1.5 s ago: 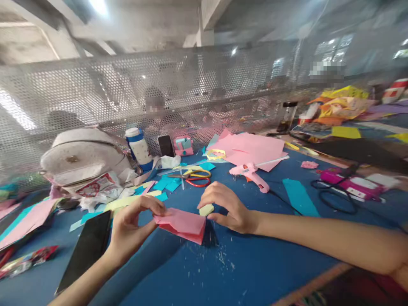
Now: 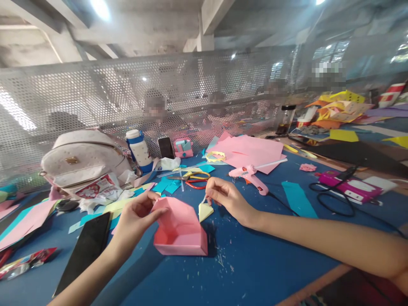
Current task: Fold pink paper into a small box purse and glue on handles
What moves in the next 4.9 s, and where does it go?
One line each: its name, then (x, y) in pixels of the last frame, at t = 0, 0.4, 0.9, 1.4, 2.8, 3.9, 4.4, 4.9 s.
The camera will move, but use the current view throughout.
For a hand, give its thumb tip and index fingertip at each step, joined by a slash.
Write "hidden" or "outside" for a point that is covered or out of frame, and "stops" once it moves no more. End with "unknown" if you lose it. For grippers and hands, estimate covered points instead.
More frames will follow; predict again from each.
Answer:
pink paper box purse: (180, 229) (157, 198) (159, 202) (161, 205) stops
left hand: (167, 206)/(160, 203) (140, 184)/(138, 183) (143, 186)/(142, 184) (145, 188)/(145, 184) (151, 191)/(151, 191) stops
right hand: (206, 189)/(211, 199) (203, 187)/(205, 201) (197, 229)/(192, 226) (195, 217)/(195, 221) (195, 223)/(200, 225) (197, 221)/(201, 223) (199, 226)/(203, 226) (198, 222)/(201, 223)

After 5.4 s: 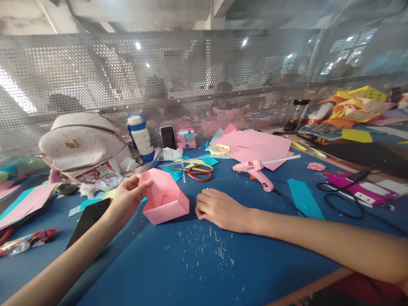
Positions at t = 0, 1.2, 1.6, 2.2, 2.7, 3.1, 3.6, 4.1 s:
right hand: (198, 217)/(202, 216) (203, 198)/(208, 199) (207, 179)/(221, 193) (277, 229)/(272, 226) (227, 198)/(225, 197) (228, 189)/(230, 195) (233, 181)/(234, 187) (215, 174)/(215, 170)

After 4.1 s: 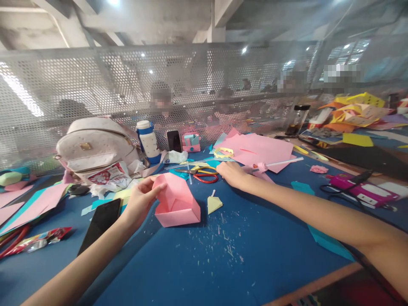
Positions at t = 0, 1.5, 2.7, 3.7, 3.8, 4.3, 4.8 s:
right hand: (221, 176)/(221, 173) (230, 178)/(228, 181) (234, 181)/(226, 181) (231, 179)/(229, 183) (231, 178)/(229, 182) (231, 179)/(228, 184) (220, 175)/(221, 179)

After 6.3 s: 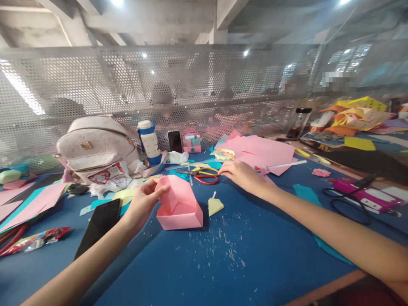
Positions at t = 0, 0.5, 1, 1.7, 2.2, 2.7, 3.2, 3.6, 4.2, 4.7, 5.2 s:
left hand: (170, 185)/(168, 185) (169, 186)/(167, 186) (170, 185)/(167, 187) (170, 186)/(167, 188) (172, 187)/(168, 188) (171, 187)/(168, 190) (172, 187)/(168, 190) (171, 187)/(168, 190) (171, 187)/(168, 190) (172, 189)/(171, 190) (176, 195)/(173, 197)
right hand: (222, 173)/(218, 176) (229, 166)/(228, 171) (230, 179)/(229, 185) (234, 210)/(224, 194) (224, 200)/(222, 184) (225, 204)/(229, 189) (233, 211)/(225, 192) (236, 220)/(231, 199) (242, 197)/(233, 194) (239, 186)/(238, 191) (216, 175)/(218, 175)

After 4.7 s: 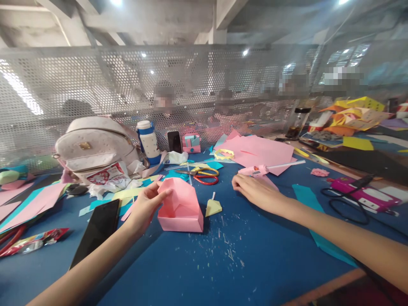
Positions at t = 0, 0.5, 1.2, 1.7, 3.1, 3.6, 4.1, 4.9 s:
pink paper box purse: (180, 207) (185, 205) (185, 209) (185, 212) (174, 196) (174, 197) (178, 197) (193, 217)
red and yellow handled scissors: (201, 173) (201, 172) (197, 164) (198, 167) stops
left hand: (172, 189)/(170, 191) (175, 196)/(173, 197) (176, 199)/(176, 195) (176, 200)/(177, 197) (164, 189)/(162, 192) (166, 191)/(162, 192) (169, 188)/(167, 191) (178, 191)/(187, 194)
right hand: (239, 186)/(238, 191) (216, 176)/(218, 176) (209, 163)/(209, 161) (208, 171)/(208, 165) (228, 178)/(224, 180) unknown

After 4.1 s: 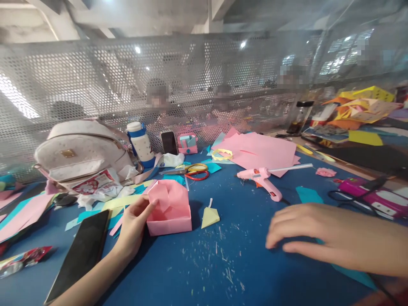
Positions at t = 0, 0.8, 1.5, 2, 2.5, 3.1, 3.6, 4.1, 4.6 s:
pink paper box purse: (169, 208) (183, 237) (189, 253) (185, 250) (185, 237) (181, 244) (170, 221) (171, 227) (168, 228)
pink hot glue gun: (260, 178) (260, 178) (260, 178) (260, 178) (260, 178) (260, 179) (257, 168) (228, 207) (219, 207)
left hand: (158, 199)/(157, 202) (166, 206)/(177, 207) (175, 213)/(184, 213) (170, 213)/(172, 228) (174, 211)/(180, 218) (173, 228)/(173, 241) (156, 215)/(172, 206) (157, 219)/(175, 213) (159, 221)/(175, 213)

